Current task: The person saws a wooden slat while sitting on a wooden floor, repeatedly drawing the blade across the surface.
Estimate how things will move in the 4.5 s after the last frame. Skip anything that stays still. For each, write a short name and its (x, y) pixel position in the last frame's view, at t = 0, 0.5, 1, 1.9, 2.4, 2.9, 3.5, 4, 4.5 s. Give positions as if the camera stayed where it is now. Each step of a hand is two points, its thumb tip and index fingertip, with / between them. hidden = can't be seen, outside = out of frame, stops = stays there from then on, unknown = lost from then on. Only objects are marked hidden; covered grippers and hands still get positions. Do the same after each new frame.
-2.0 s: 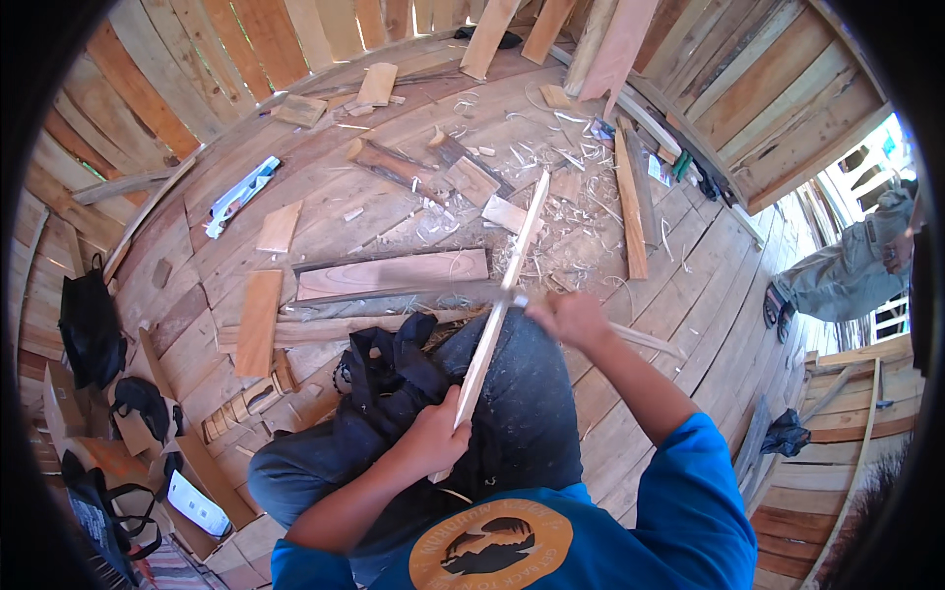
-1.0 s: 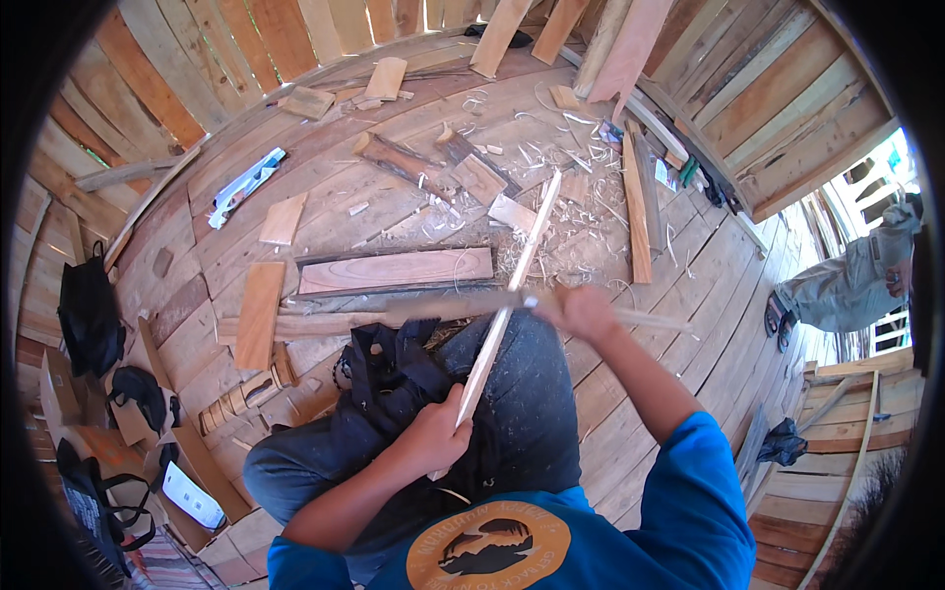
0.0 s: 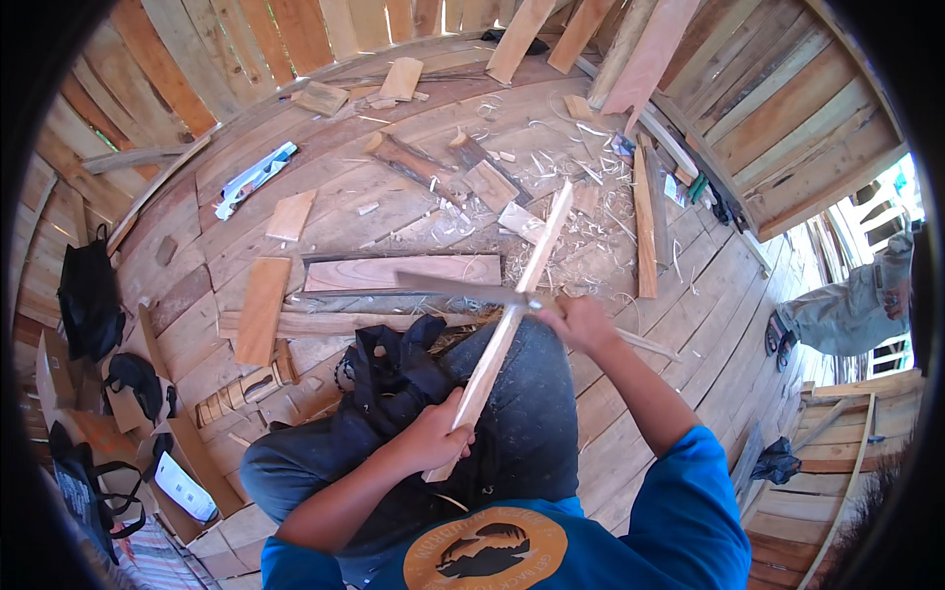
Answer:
long pale wooden slat: (506, 326) (516, 323) (497, 301) (383, 209) (397, 205) (406, 188) (420, 180) (509, 307) (524, 344)
hand saw with long wooden handle: (534, 304) (556, 297) (534, 325) (549, 325) (546, 321) (544, 324) (545, 318) (572, 330) (517, 379)
left hand: (469, 428)/(470, 403) (471, 429)/(470, 409) (468, 404)/(476, 376) (396, 369)/(408, 348) (407, 380)/(414, 356) (418, 376)/(415, 346) (390, 348)/(348, 309) (465, 407)/(437, 369) (475, 427)/(462, 400)
right hand: (544, 302)/(567, 307) (571, 296)/(594, 308) (537, 338)/(557, 341) (542, 341)/(558, 346) (538, 340)/(556, 343) (538, 338)/(557, 345) (539, 336)/(558, 341) (559, 342)/(570, 346) (530, 393)/(551, 400)

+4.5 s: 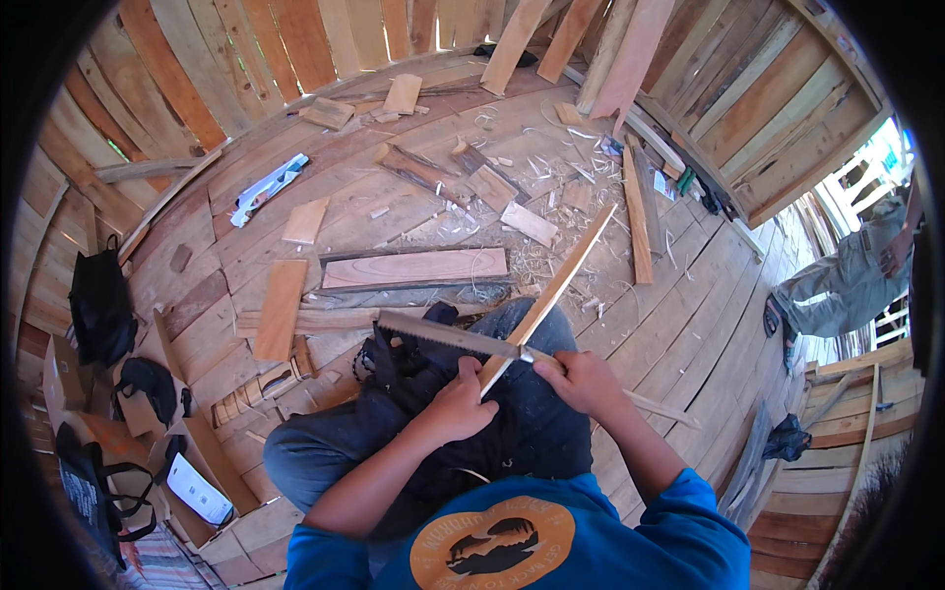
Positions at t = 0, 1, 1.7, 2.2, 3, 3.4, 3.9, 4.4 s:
hand saw with long wooden handle: (527, 354) (545, 342) (554, 323) (566, 321) (571, 309) (580, 287) (555, 312) (540, 342)
right hand: (541, 364)/(561, 373) (550, 355)/(580, 362) (561, 332)/(589, 339) (568, 334)/(596, 343) (575, 320)/(603, 326) (582, 303)/(607, 314) (561, 325)/(590, 326) (557, 335)/(585, 333)

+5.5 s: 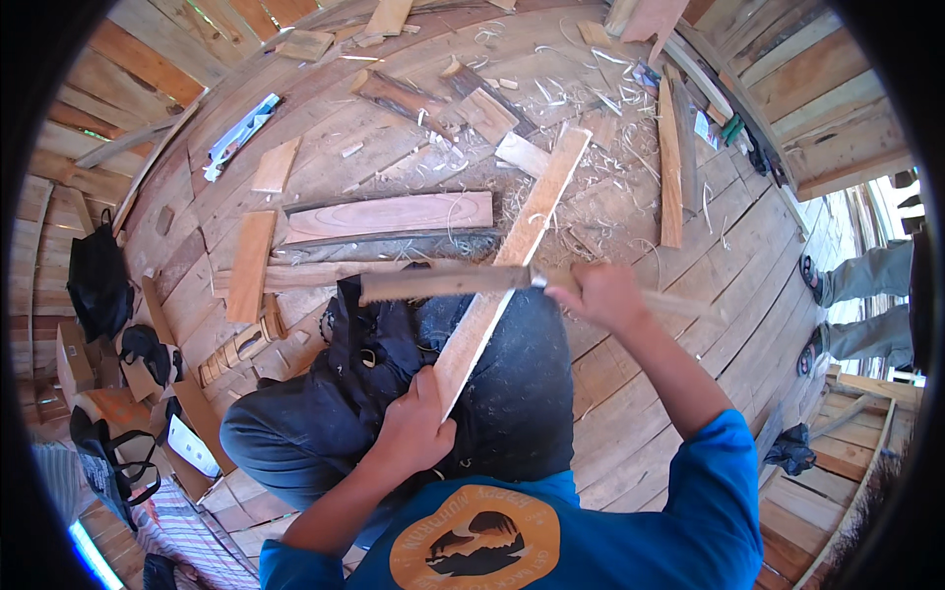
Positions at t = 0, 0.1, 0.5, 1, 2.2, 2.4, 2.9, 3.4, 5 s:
long pale wooden slat: (498, 285) (498, 279) (498, 280) (505, 266) (418, 225) (421, 221) (433, 233) (461, 253) (492, 330)
hand saw with long wooden handle: (537, 279) (586, 218) (575, 226) (565, 298) (546, 280) (546, 281) (545, 282) (542, 282) (613, 279)
left hand: (446, 417)/(431, 373) (448, 416)/(433, 373) (446, 415)/(432, 373) (464, 396)/(432, 368) (429, 376)/(407, 346) (430, 376)/(408, 348) (428, 371)/(409, 346) (430, 377)/(417, 358) (414, 432)/(408, 386)
right hand: (559, 270)/(593, 274) (585, 236)/(614, 250) (589, 236)/(616, 251) (567, 301)/(570, 318) (539, 298)/(548, 312) (539, 298)/(550, 312) (536, 298)/(549, 312) (534, 298)/(545, 311) (599, 299)/(613, 309)

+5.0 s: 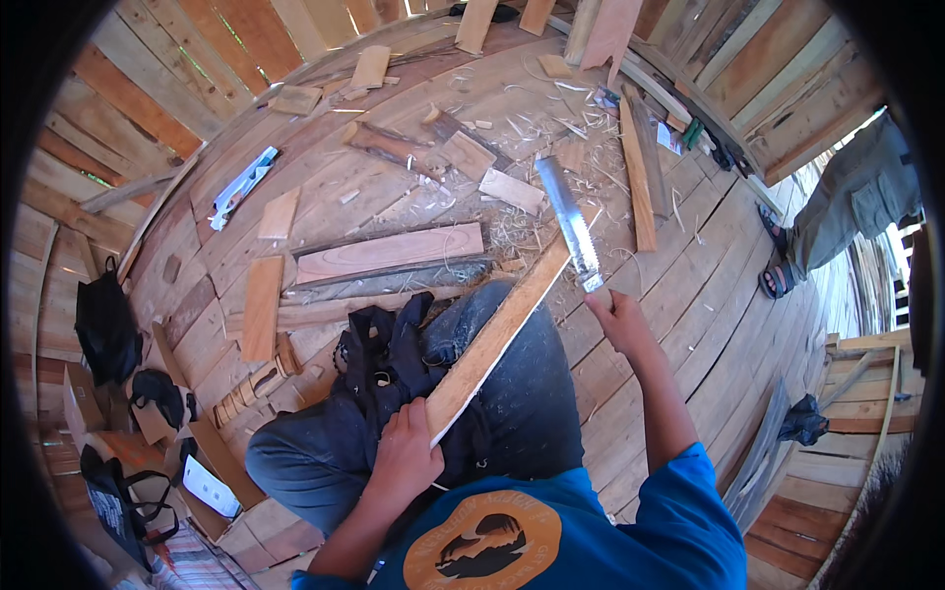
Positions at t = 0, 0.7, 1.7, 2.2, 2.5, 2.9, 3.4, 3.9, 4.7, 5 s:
hand saw with long wooden handle: (594, 285) (572, 309) (542, 337) (542, 336) (548, 314) (554, 307) (538, 319) (520, 335) (541, 326) (573, 298)
left hand: (431, 444)/(422, 400) (428, 440)/(419, 398) (466, 447)/(448, 420) (470, 447)/(451, 424) (470, 447)/(452, 422) (468, 446)/(450, 421) (466, 445)/(447, 420) (465, 447)/(446, 420) (461, 466)/(444, 436) (464, 467)/(446, 432)
right hand: (583, 303)/(598, 312) (570, 326)/(583, 319) (545, 351)/(571, 343) (545, 354)/(574, 348) (552, 332)/(579, 327) (555, 326)/(580, 321) (542, 333)/(570, 324) (534, 324)/(560, 314) (549, 335)/(574, 321) (574, 310)/(599, 301)

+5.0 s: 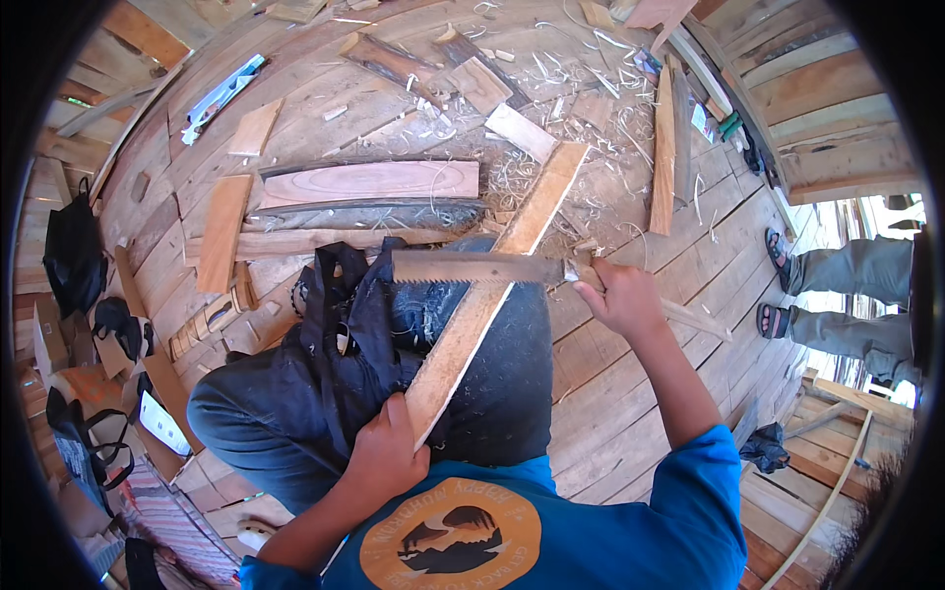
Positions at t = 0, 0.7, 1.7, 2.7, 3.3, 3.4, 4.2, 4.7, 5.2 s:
long pale wooden slat: (472, 316) (470, 315) (480, 311) (478, 296) (479, 294) (479, 295) (473, 301) (471, 292) (477, 289)
hand saw with long wooden handle: (570, 271) (577, 239) (620, 200) (523, 300) (583, 251) (583, 247) (518, 285) (560, 249) (578, 218)
left hand: (417, 444)/(401, 403) (419, 443)/(400, 404) (418, 443)/(401, 407) (438, 419)/(423, 383) (422, 414)/(417, 377) stops
right hand: (569, 286)/(599, 281) (571, 262)/(599, 264) (622, 214)/(633, 235) (518, 313)/(531, 322) (574, 267)/(593, 287) (573, 267)/(593, 289) (524, 292)/(563, 296) (548, 276)/(583, 283) (564, 241)/(594, 257)

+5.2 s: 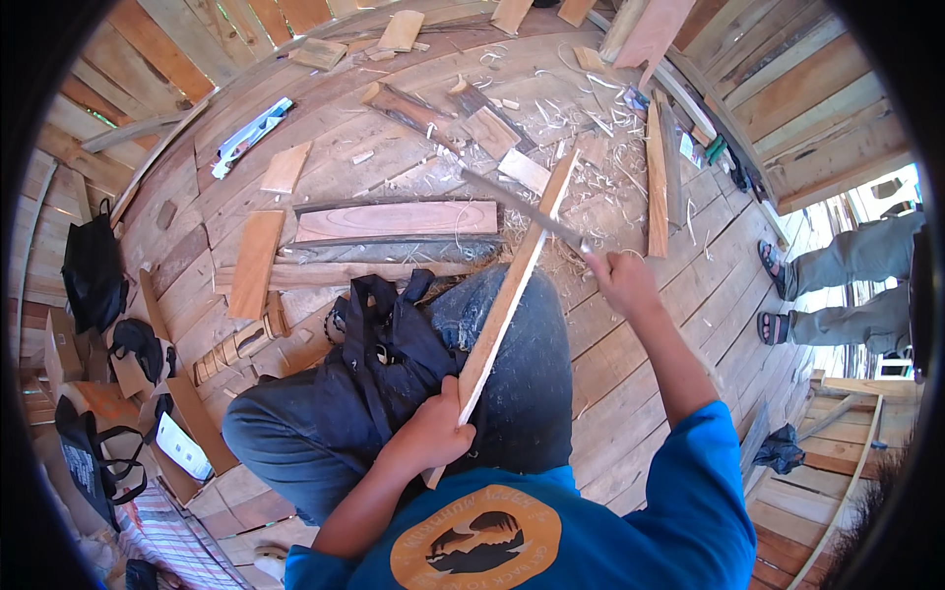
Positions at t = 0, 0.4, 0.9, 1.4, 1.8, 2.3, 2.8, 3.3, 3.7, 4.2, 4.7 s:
long pale wooden slat: (502, 310) (500, 313) (491, 308) (490, 318) (500, 317) (499, 306) (469, 360) (465, 368) (462, 369) (463, 371) (447, 381)
hand saw with long wooden handle: (585, 245) (585, 228) (561, 224) (553, 241) (638, 212) (629, 274) (631, 275) (620, 291) (615, 293) (613, 294) (598, 306)
left hand: (463, 424)/(452, 397) (462, 426)/(452, 397) (452, 436)/(444, 408) (448, 444)/(440, 414) (445, 446)/(446, 412) (417, 466)/(444, 434) (372, 480)/(392, 455) stops
right hand: (574, 265)/(601, 279) (577, 241)/(602, 259) (558, 241)/(585, 253) (559, 248)/(584, 259) (633, 221)/(634, 253) (630, 281)/(618, 314) (644, 279)/(616, 316) (634, 294)/(616, 318) (627, 294)/(611, 318) (624, 295)/(609, 321) (609, 308)/(597, 330)

